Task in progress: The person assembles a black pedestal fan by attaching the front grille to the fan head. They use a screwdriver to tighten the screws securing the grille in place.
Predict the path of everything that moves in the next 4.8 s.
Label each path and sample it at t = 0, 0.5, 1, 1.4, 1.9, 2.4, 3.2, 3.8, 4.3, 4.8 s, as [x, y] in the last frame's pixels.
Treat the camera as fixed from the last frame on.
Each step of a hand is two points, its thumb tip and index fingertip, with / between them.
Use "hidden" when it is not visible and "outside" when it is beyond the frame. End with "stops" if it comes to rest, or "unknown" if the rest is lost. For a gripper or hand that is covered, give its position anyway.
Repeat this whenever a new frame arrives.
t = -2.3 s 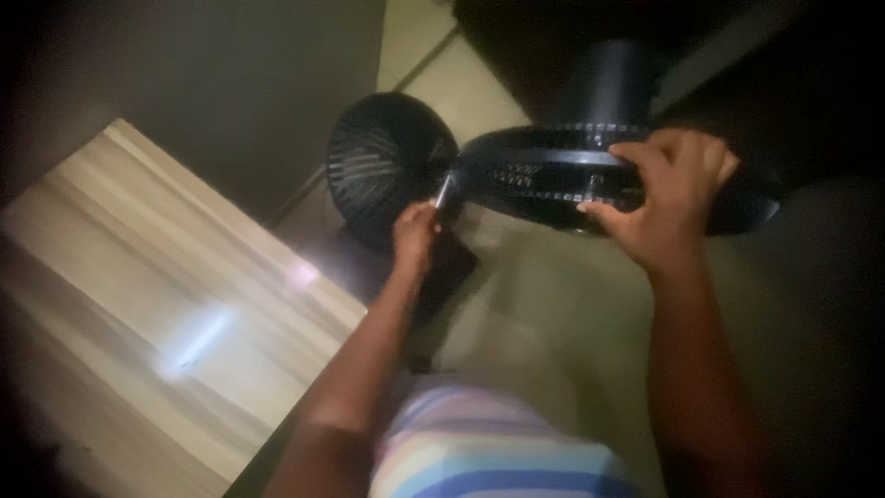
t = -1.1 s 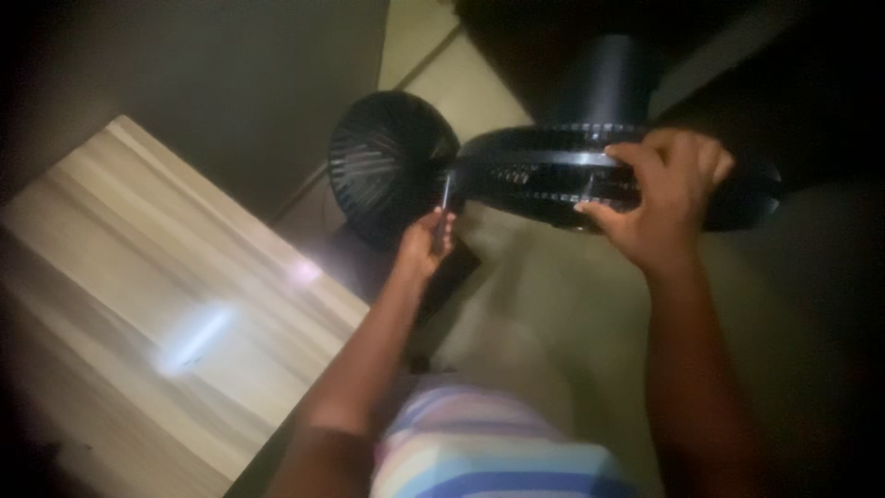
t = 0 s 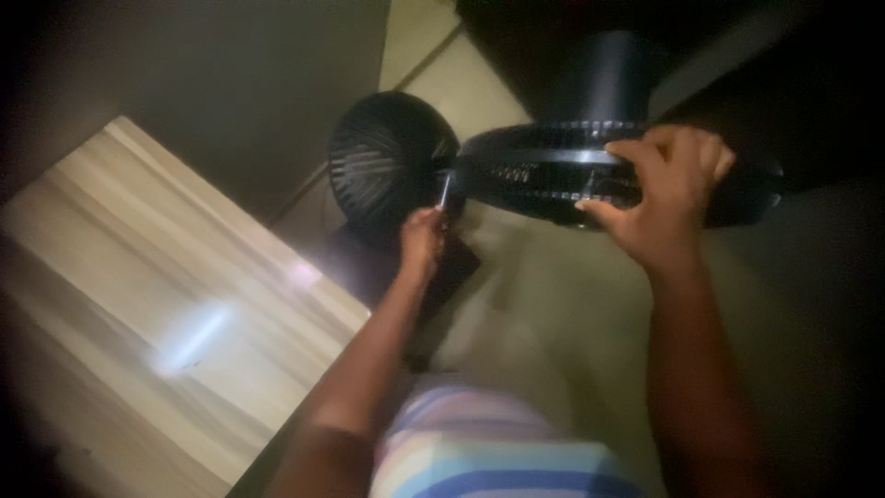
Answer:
black pedestal fan: [610, 173] [610, 171] [607, 170] [605, 169] [602, 170] [593, 164] [588, 164] [581, 134] [576, 118] [571, 97]
screwdriver with dark handle: [441, 210] [442, 208] [434, 204] [436, 210] [418, 195] [423, 175] [413, 170] [409, 175] stops
left hand: [442, 210]/[440, 219] [434, 206]/[440, 219] [444, 217]/[426, 215] [441, 220]/[427, 222] [433, 202]/[427, 199] [438, 192]/[434, 166] [431, 193]/[419, 163] [430, 197]/[414, 169] stops
right hand: [593, 199]/[622, 155] [590, 199]/[625, 156] [593, 199]/[623, 156] [589, 193]/[620, 151] [590, 193]/[622, 149] [572, 190]/[603, 140] [583, 171]/[619, 115] [575, 134]/[621, 44] [562, 118]/[604, 23] [558, 98]/outside

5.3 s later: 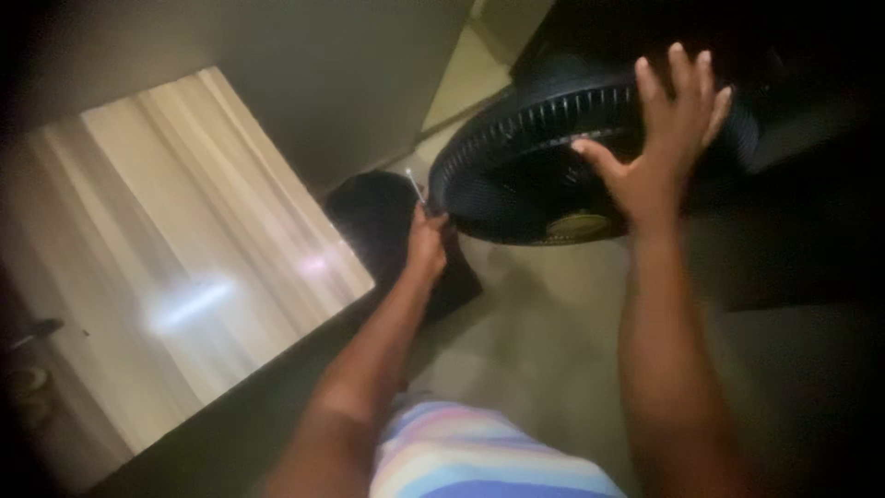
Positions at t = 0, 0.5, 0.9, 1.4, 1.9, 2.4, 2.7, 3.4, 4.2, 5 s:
black pedestal fan: [592, 159] [599, 149] [602, 149] [597, 116] [607, 119] [607, 123] [607, 122] [610, 125] stops
screwdriver with dark handle: [422, 201] [426, 197] [428, 198] [437, 202] [439, 229] [446, 219] stops
left hand: [443, 218]/[425, 193] [448, 213]/[432, 193] [450, 216]/[435, 194] [457, 214]/[441, 194] [433, 231]/[434, 233] [443, 222]/[445, 227] stops
right hand: [568, 145]/[638, 59] [506, 240]/[472, 262] [514, 232]/[476, 215] [512, 227]/[477, 221] [518, 218]/[486, 205] [516, 220]/[479, 212] [516, 221]/[481, 208] [518, 226]/[493, 217] [520, 226]/[494, 210] [520, 225]/[492, 208]

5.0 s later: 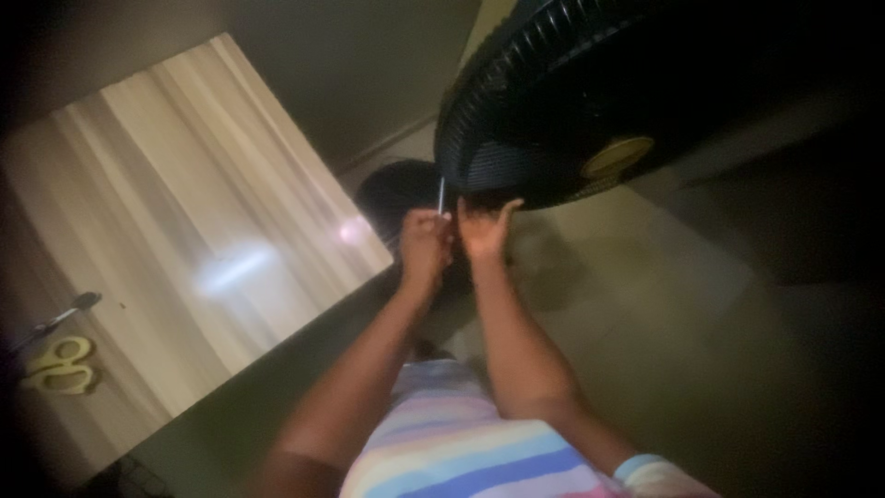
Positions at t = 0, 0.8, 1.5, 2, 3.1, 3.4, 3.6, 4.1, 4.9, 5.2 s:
black pedestal fan: [610, 89] [606, 83] [598, 81] [592, 76] [593, 78] [593, 77] [590, 81] stops
left hand: [446, 215]/[440, 218] [456, 201]/[452, 214] [441, 217]/[452, 218] [450, 219]/[454, 225] [446, 217]/[456, 222] [446, 223]/[456, 222] [442, 217]/[455, 219] [438, 221]/[452, 228] stops
right hand: [521, 205]/[491, 190] [517, 201]/[471, 195] [519, 198]/[466, 197] [514, 201]/[462, 208] [514, 197]/[462, 205] [515, 198]/[460, 207] [509, 200]/[455, 207] [510, 199]/[457, 206] [512, 201]/[473, 191] [513, 204]/[473, 207]

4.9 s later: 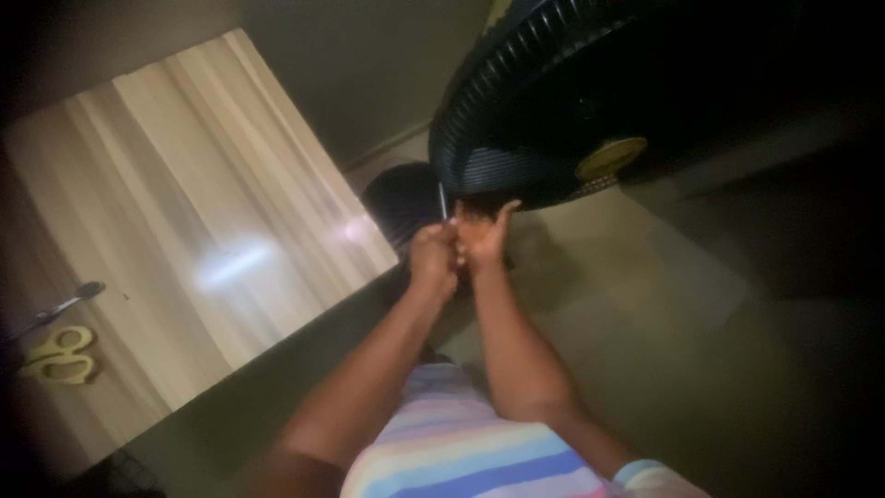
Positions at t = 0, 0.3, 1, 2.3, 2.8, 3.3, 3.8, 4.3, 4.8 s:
black pedestal fan: [604, 90] [602, 88] [602, 94] [617, 108] [604, 104] [594, 126] [535, 151] [531, 170] [535, 164]
screwdriver with dark handle: [445, 219] [446, 220] [444, 222] [434, 234] [426, 243] [431, 232] [461, 245] [448, 252] [434, 260]
left hand: [453, 220]/[455, 230] [441, 221]/[454, 227] [448, 221]/[453, 231] [448, 231]/[450, 239] [439, 246]/[443, 249] [441, 228]/[448, 239] [445, 217]/[457, 221] [440, 225]/[453, 223] [438, 220]/[450, 223]
right hand: [516, 203]/[478, 191] [517, 207]/[477, 207] [512, 206]/[476, 202] [521, 219]/[492, 207] [509, 206]/[477, 193] [499, 216]/[485, 198] [501, 220]/[495, 230] [503, 229]/[500, 230] [506, 228]/[488, 224]

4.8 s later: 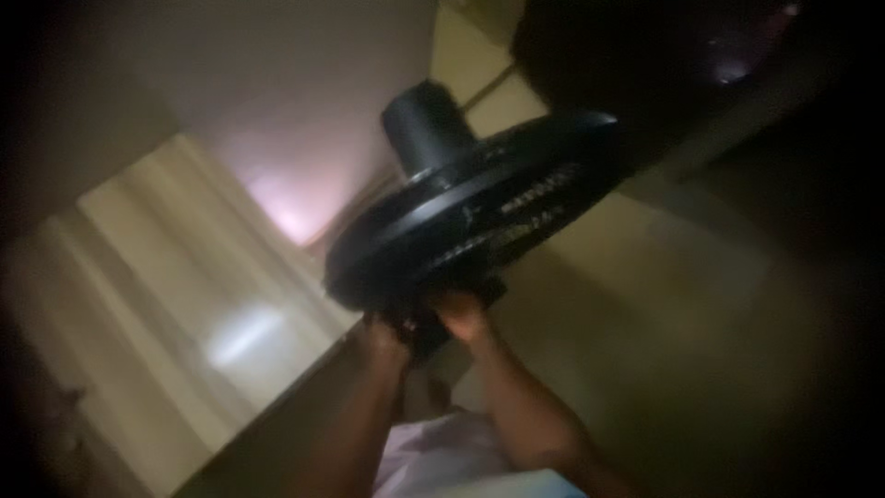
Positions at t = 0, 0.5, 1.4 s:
black pedestal fan: [473, 214] [465, 220] [372, 226]
screwdriver with dark handle: [377, 341] [362, 354] hidden
left hand: [377, 296]/[392, 293] [361, 355]/[379, 358] [198, 353]/[180, 347]
right hand: [453, 284]/[438, 279] [414, 321]/[394, 316] [475, 314]/[454, 301]

